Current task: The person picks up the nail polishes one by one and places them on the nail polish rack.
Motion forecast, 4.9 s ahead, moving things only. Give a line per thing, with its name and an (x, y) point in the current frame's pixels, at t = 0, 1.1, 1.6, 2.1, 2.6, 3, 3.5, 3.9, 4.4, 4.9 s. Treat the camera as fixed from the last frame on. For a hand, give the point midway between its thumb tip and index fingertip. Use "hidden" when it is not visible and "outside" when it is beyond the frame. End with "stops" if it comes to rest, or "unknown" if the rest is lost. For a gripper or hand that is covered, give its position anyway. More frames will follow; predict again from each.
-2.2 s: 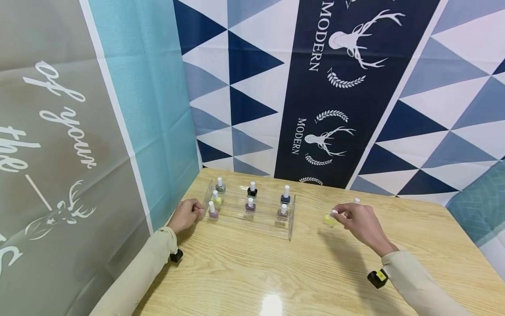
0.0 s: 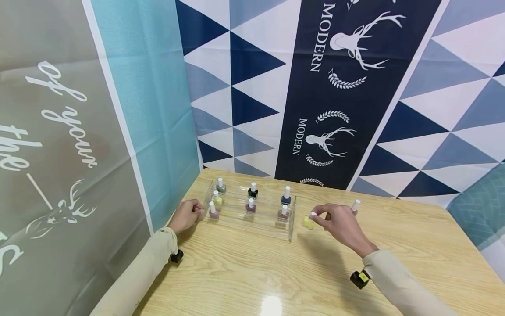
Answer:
yellow nail polish bottle with white cap: (309, 221) (296, 219) (288, 220) (280, 219) (276, 218) (271, 217) (265, 216) (260, 216) (254, 218) (252, 218)
right hand: (320, 217) (305, 215) (297, 216) (289, 215) (284, 214) (279, 214) (273, 213) (268, 212) (262, 215) (259, 215)

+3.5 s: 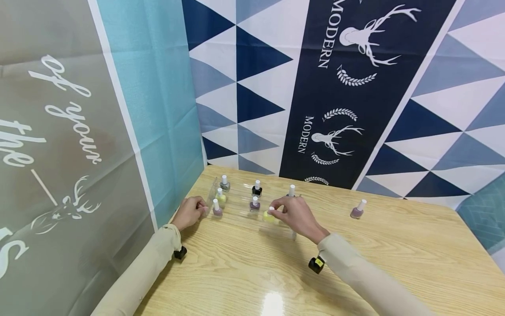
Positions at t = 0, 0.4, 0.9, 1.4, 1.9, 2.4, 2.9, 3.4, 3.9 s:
yellow nail polish bottle with white cap: (269, 215) (264, 215) (258, 216) (256, 217) (254, 217) stops
right hand: (277, 212) (272, 211) (266, 214) (264, 213) (262, 214) (259, 215) (258, 214) (260, 211) (281, 202)

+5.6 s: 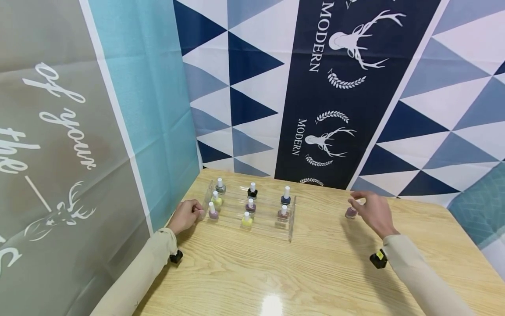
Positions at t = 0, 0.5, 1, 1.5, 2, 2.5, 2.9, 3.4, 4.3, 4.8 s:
mauve nail polish bottle with white cap: (352, 211) (352, 209) (353, 209) (353, 210) (352, 210) (351, 211) (349, 211) (346, 212) (343, 214) (340, 216)
right hand: (359, 199) (363, 200) (364, 201) (364, 202) (364, 203) (362, 203) (360, 203) (357, 204) (354, 206) (350, 208)

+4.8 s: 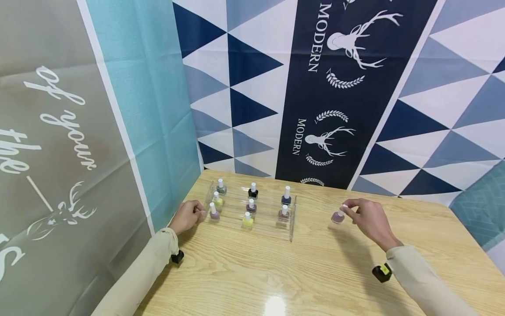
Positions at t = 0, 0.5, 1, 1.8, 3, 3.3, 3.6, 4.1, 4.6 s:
mauve nail polish bottle with white cap: (339, 215) (336, 216) (332, 217) (326, 217) (316, 218) (312, 218) (308, 218) (303, 218) (296, 220)
right hand: (350, 208) (347, 208) (343, 209) (337, 209) (327, 212) (322, 211) (319, 211) (314, 211) (306, 213)

